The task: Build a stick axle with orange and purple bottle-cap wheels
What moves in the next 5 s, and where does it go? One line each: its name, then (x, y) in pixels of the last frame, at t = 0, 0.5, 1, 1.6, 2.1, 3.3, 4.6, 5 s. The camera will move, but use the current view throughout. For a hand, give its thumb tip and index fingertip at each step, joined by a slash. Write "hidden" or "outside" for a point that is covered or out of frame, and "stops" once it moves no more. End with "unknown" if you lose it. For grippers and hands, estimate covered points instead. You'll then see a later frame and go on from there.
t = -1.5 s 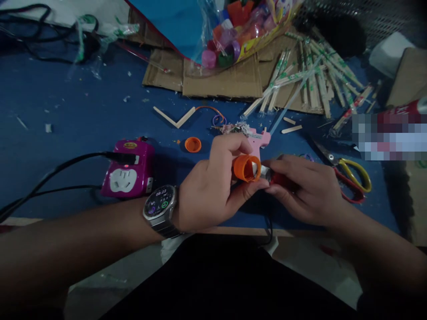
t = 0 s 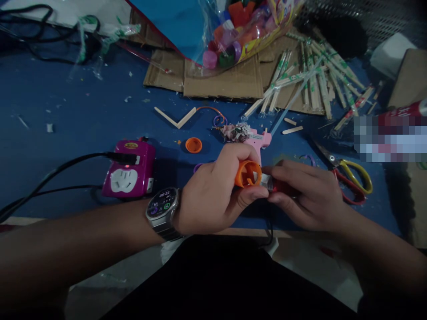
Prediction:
orange bottle cap: (248, 175) (251, 162) (248, 160) (243, 160) (246, 164) (243, 160) (245, 165) (247, 175)
left hand: (280, 197)/(260, 162) (268, 179)/(274, 149) (257, 166)/(268, 151) (261, 168)/(256, 165) (256, 163)/(258, 174) (257, 182)/(258, 147) (277, 189)/(253, 155) (281, 191)/(252, 166)
right hand: (266, 200)/(258, 177) (263, 191)/(262, 171) (262, 193)/(258, 171) (263, 199)/(255, 176) (268, 201)/(256, 177) (261, 195)/(253, 171) stops

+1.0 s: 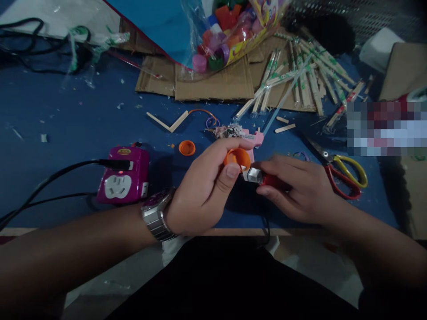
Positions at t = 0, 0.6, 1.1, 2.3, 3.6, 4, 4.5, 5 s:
orange bottle cap: (238, 161) (232, 161) (234, 165) (233, 161) (236, 166) (239, 175) (238, 170) (239, 168)
left hand: (246, 166)/(257, 151) (248, 168)/(246, 165) (242, 164)/(248, 174) (247, 182)/(248, 147) (268, 188)/(244, 155) (271, 190)/(244, 166) (266, 189)/(248, 151) (265, 187)/(257, 154)
right hand: (255, 192)/(250, 171) (256, 199)/(247, 176) (260, 200)/(248, 176) (253, 194)/(246, 171) (254, 192)/(247, 171) stops

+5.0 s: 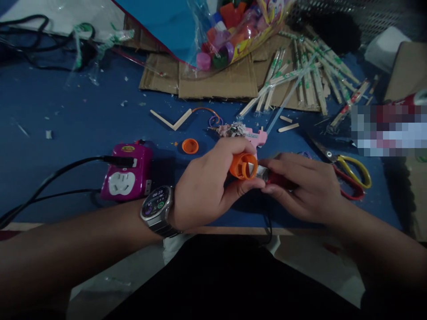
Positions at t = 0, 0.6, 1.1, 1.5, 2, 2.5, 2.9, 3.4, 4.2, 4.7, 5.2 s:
orange bottle cap: (244, 166) (242, 166) (243, 173) (246, 177) (245, 176) (246, 171) (245, 159) (235, 149) (242, 161) stops
left hand: (269, 186)/(262, 152) (264, 186)/(252, 150) (272, 192)/(249, 158) (267, 189)/(251, 164) (271, 189)/(252, 169) (265, 189)/(260, 160) (255, 171)/(260, 146) (236, 138)/(243, 157) (237, 151)/(254, 165) (243, 161)/(261, 149) (247, 173)/(261, 150)
right hand: (260, 190)/(253, 169) (258, 192)/(250, 170) (258, 195)/(250, 171) (257, 198)/(249, 171) (261, 195)/(251, 170) (262, 190)/(253, 168) (258, 189)/(255, 168) (259, 194)/(251, 171) (265, 196)/(253, 172) (263, 195)/(254, 176) (260, 188)/(255, 167)

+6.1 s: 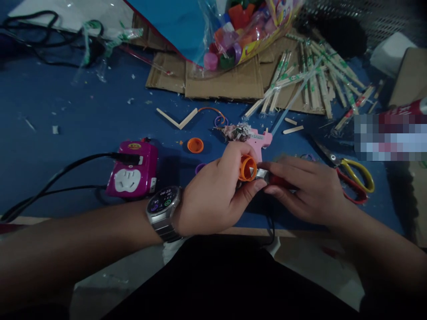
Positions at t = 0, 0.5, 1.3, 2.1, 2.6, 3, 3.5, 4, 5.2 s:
left hand: (263, 179)/(255, 159) (267, 181)/(262, 159) (271, 186)/(266, 146) (275, 185)/(254, 160) (268, 184)/(259, 159) (268, 183)/(262, 164) (274, 190)/(262, 158) (265, 178)/(252, 166) (258, 160)/(259, 159)

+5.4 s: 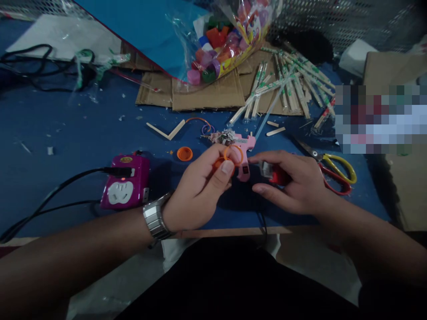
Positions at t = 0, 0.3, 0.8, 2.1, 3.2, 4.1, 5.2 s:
orange bottle cap: (223, 166) (236, 193) (228, 185) hidden hidden hidden hidden
red utility knife: (277, 174) (273, 184) (277, 183) (279, 147) (286, 118) (297, 135) (297, 135)
thin orange plastic ring: (233, 155) (250, 187) (257, 190) (251, 146) (196, 116) stops
left hand: (240, 165)/(240, 169) (257, 195)/(249, 204) (256, 189)/(240, 186) (243, 225)/(251, 225) (240, 216)/(241, 226) (243, 221)/(242, 229) (244, 221)/(245, 229)
right hand: (250, 188)/(248, 165) (253, 193)/(247, 178) (252, 197)/(265, 196) (250, 150)/(256, 155) (272, 122)/(269, 112) (241, 166)/(256, 166) (238, 160)/(250, 167)

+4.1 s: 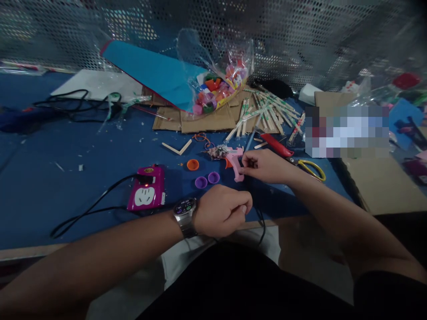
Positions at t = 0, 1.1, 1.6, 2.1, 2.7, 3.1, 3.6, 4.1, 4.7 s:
orange bottle cap: hidden hidden hidden hidden (235, 183) (232, 173) (250, 181) (191, 160) (223, 159)
orange bottle cap: (193, 164) (193, 164) (193, 164) (193, 164) (193, 164) (193, 164) (193, 164) (195, 166) (220, 162)
pink hot glue gun: (232, 156) (232, 157) (232, 156) (248, 138) (261, 133) (265, 139) stops
left hand: (243, 211)/(244, 218) (244, 211)/(246, 218) (244, 214)/(246, 220) (249, 207)/(246, 214) (239, 187)/(247, 187) (235, 184)/(252, 178) (247, 187)/(257, 176) (189, 165)/(194, 161) (226, 168)/(227, 158)
right hand: (238, 172)/(249, 171) (235, 168)/(245, 172) (236, 171)/(247, 170) (249, 151)/(245, 151) (255, 145)/(255, 147) (253, 149)/(253, 145) (254, 149)/(256, 146) (252, 150)/(254, 148) (251, 150)/(254, 150)

